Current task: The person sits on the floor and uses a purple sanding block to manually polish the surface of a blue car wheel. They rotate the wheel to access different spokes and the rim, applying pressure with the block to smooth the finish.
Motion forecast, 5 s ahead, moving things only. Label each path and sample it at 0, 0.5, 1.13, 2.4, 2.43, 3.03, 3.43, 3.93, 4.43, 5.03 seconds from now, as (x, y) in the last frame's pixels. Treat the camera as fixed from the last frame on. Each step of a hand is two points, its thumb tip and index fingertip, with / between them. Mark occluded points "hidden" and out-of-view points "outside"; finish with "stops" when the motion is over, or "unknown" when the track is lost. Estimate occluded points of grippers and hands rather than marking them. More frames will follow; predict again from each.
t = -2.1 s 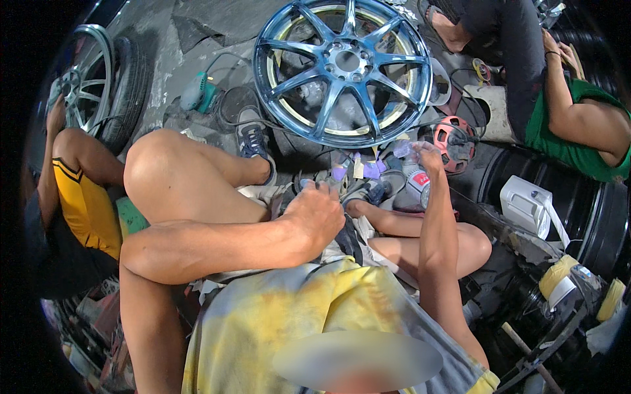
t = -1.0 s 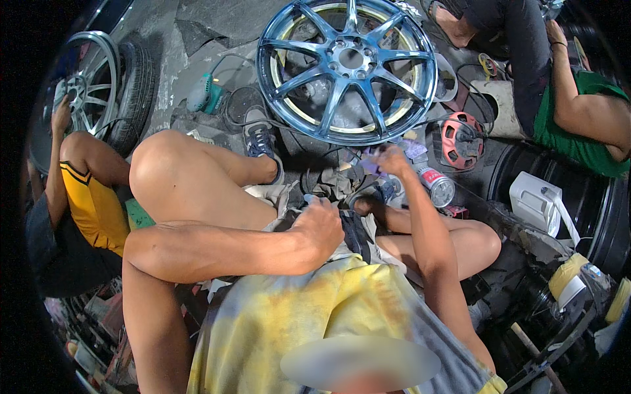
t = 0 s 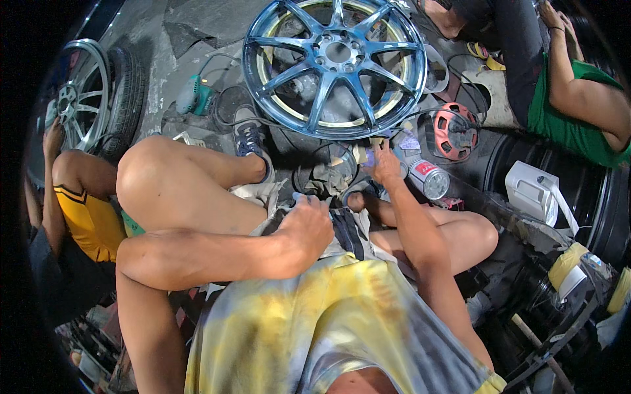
purple sanding block: hidden (398, 140) (401, 141) (400, 131) (400, 130) (412, 137) (359, 200) (368, 133) (347, 130) (353, 127)
left hand: (306, 240)/(311, 226) (315, 226)/(316, 215) (310, 226)/(315, 214) (303, 225)/(306, 215) (303, 224)/(305, 215) (322, 224)/(324, 212) (351, 186)/(339, 181) (279, 74)/(259, 77) (259, 52)/(252, 63) (260, 49)/(255, 62)
right hand: (368, 162)/(378, 146) (402, 136)/(403, 136) (409, 139)/(404, 142) (391, 129)/(405, 126) (390, 129)/(404, 127) (416, 137)/(417, 139) (361, 195)/(360, 188) (367, 147)/(365, 135) (353, 132)/(350, 130) (361, 132)/(361, 130)

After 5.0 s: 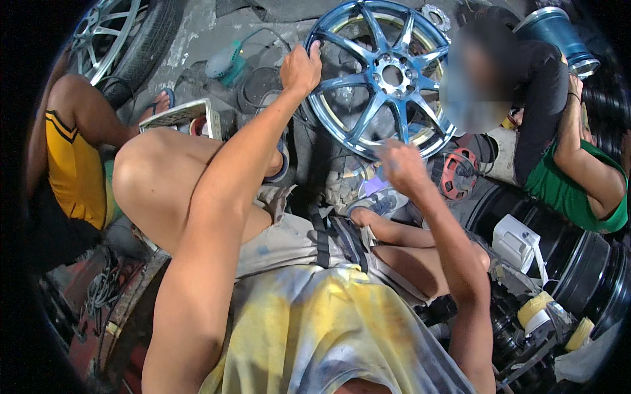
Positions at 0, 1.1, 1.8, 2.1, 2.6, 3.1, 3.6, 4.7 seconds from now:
purple sanding block: (383, 149) (403, 156) (378, 148) (368, 145) (394, 161) (366, 152) (390, 157) (393, 159)
right hand: (389, 156)/(389, 153) (406, 163)/(402, 155) (381, 151)/(375, 147) (375, 148)/(369, 143) (397, 168)/(387, 158) (382, 161)/(374, 153) (394, 171)/(386, 151) (392, 163)/(390, 158)

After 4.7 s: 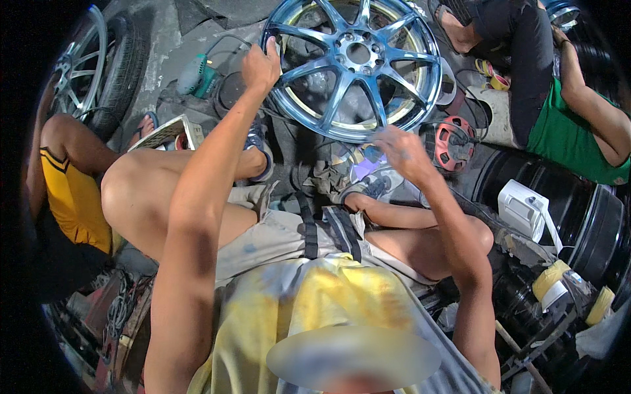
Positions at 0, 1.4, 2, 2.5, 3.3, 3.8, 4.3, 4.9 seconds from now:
purple sanding block: (375, 139) (342, 140) (328, 134) (323, 131) (324, 129) (324, 130) (376, 139) (395, 145)
right hand: (374, 143)/(372, 138) (346, 147)/(338, 132) (335, 140)/(328, 130) (340, 140)/(324, 128) (346, 140)/(332, 130) (332, 155)/(329, 150) (373, 145)/(372, 136) (400, 150)/(399, 148)

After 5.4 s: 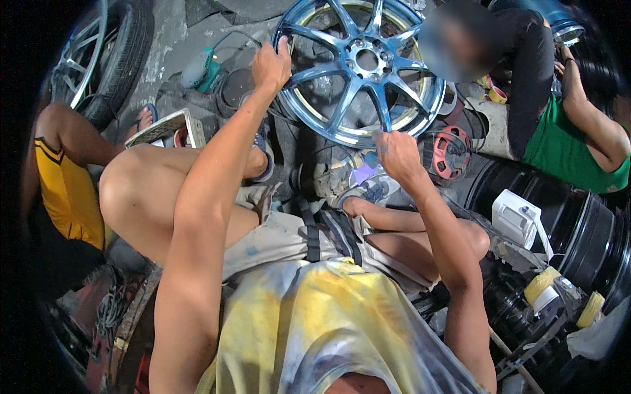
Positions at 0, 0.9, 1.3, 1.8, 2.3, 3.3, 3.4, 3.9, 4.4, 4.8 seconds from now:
purple sanding block: (380, 138) (421, 120) (407, 130) (424, 122) (411, 160) (420, 143) (406, 146) hidden hidden hidden
left hand: (286, 40)/(272, 52) (285, 39)/(272, 51) (285, 39)/(273, 51) (289, 39)/(276, 51) (281, 43)/(264, 52) (293, 40)/(283, 36) (336, 73)/(339, 68) (371, 147)/(370, 141) (370, 138)/(365, 137) (347, 182)/(340, 181)
right hand: (383, 146)/(385, 146) (421, 129)/(420, 126) (413, 133)/(416, 135) (421, 131)/(423, 130) (410, 167)/(410, 163) (417, 138)/(412, 146) (407, 149)/(411, 153) (376, 167)/(382, 162) (381, 161)/(386, 159) (399, 151)/(399, 156)

